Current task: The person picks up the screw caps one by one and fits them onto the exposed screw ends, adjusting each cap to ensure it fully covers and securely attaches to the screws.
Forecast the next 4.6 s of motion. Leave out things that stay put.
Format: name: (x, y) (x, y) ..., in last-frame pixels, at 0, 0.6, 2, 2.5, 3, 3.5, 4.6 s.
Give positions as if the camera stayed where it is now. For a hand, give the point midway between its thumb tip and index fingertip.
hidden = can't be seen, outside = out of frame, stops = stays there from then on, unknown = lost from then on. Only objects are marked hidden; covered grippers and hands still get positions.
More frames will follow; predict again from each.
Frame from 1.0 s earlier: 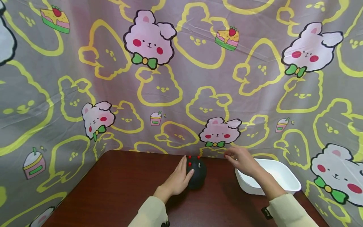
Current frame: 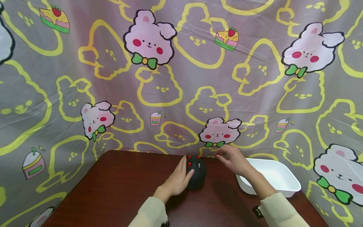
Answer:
small red screw cap: (217, 156) (215, 157) (204, 159) (201, 162) stops
right hand: (215, 157) (213, 158) (202, 160) (199, 163) (198, 163) stops

